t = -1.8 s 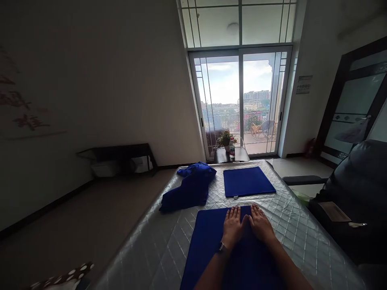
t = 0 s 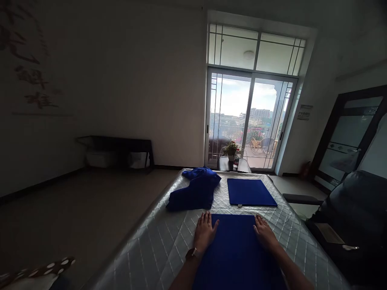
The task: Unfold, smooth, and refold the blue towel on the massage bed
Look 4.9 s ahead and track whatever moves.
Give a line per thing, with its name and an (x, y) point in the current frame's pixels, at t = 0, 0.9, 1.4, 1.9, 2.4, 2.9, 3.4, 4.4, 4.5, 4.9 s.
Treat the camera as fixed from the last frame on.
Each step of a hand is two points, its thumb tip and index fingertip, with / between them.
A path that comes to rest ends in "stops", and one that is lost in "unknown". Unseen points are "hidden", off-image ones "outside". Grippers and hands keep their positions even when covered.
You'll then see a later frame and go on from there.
left hand: (218, 221)/(210, 213) (263, 228)/(258, 218) (224, 226)/(219, 216) (215, 228)/(207, 218) (216, 230)/(207, 219) (260, 236)/(252, 223) (240, 237)/(233, 225) (220, 237)/(212, 224) stops
right hand: (254, 226)/(255, 217) (256, 232)/(253, 219) (254, 227)/(256, 218) (254, 227)/(256, 217) (255, 236)/(258, 226) (257, 239)/(257, 226) (256, 236)/(258, 225) (257, 240)/(258, 228) (258, 244)/(259, 232) (258, 246)/(260, 233)

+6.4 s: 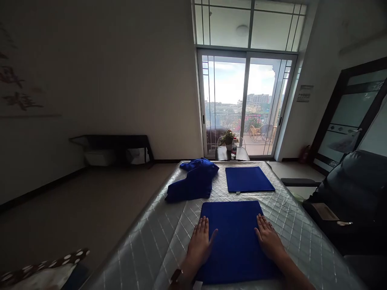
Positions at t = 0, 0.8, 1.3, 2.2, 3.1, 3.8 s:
left hand: (216, 232)/(208, 219) (252, 254)/(245, 230) (258, 247)/(254, 228) (218, 253)/(212, 235) (260, 273)/(257, 242) (217, 258)/(212, 237)
right hand: (256, 229)/(257, 217) (260, 242)/(260, 228) (259, 242)/(260, 228) (259, 243)/(260, 229) (260, 259)/(260, 241) (260, 260)/(259, 242)

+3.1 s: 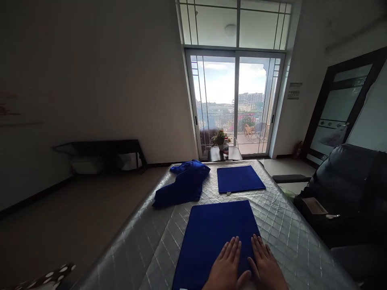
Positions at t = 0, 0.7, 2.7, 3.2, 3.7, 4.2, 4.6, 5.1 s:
left hand: (246, 274)/(243, 243) (203, 262)/(200, 241) (192, 280)/(181, 258) (196, 277)/(188, 252) (252, 246)/(249, 225) (213, 239)/(209, 223) (201, 233)/(193, 222) (201, 234)/(194, 222)
right hand: (248, 259)/(249, 241) (247, 260)/(248, 242) (254, 267)/(253, 250) (249, 244)/(247, 230) (250, 240)/(244, 226) (247, 235)/(247, 222) (246, 235)/(246, 222) (243, 220)/(243, 209)

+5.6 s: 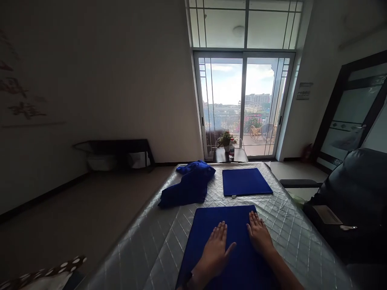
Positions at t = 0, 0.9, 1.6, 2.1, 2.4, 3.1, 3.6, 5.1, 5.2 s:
left hand: (233, 244)/(227, 225) (205, 228)/(197, 217) (206, 226)/(198, 216) (209, 221)/(199, 214) (253, 220)/(248, 209) (213, 216)/(206, 208) (210, 217)/(202, 208) (253, 222)/(248, 211) (246, 221)/(240, 211)
right hand: (249, 225)/(250, 214) (248, 226)/(250, 214) (246, 215)/(247, 205) (248, 216)/(248, 206) (249, 218)/(248, 207) (248, 217)/(248, 207) (248, 216)/(248, 206) (250, 224)/(249, 211) (249, 222)/(250, 211)

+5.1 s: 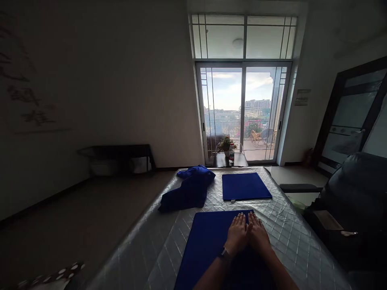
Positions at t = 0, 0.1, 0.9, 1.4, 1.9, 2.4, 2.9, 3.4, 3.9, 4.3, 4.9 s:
left hand: (252, 226)/(247, 215) (244, 225)/(239, 215) (211, 225)/(203, 215) (211, 224)/(203, 214) (234, 234)/(228, 220) (232, 236)/(228, 223) (207, 235)/(202, 223) (207, 235)/(200, 223) (218, 239)/(212, 223) (256, 252)/(251, 233) (206, 245)/(200, 231)
right hand: (249, 228)/(248, 216) (248, 226)/(249, 215) (248, 225)/(249, 214) (249, 233)/(250, 221) (249, 233)/(250, 221) (249, 233)/(250, 221) (248, 233)/(250, 221) (249, 238)/(251, 225) (249, 241)/(252, 228) (252, 246)/(249, 232) (250, 242)/(251, 228)

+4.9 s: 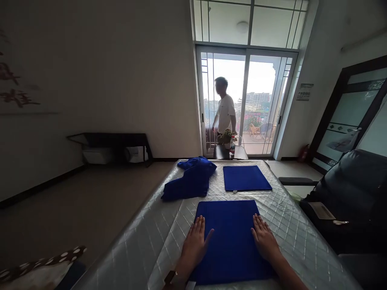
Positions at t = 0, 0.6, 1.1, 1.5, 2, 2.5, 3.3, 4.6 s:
left hand: (211, 231)/(205, 219) (210, 231)/(202, 217) (263, 243)/(259, 226) (233, 244)/(228, 226) (211, 248)/(205, 231) (212, 248)/(206, 230) (228, 263)/(228, 240) (252, 267)/(250, 241)
right hand: (253, 230)/(253, 217) (255, 242)/(256, 227) (257, 244)/(255, 229) (256, 242)/(256, 228) (255, 242)/(255, 228) (256, 256)/(258, 239) (256, 257)/(257, 239) (256, 270)/(257, 251)

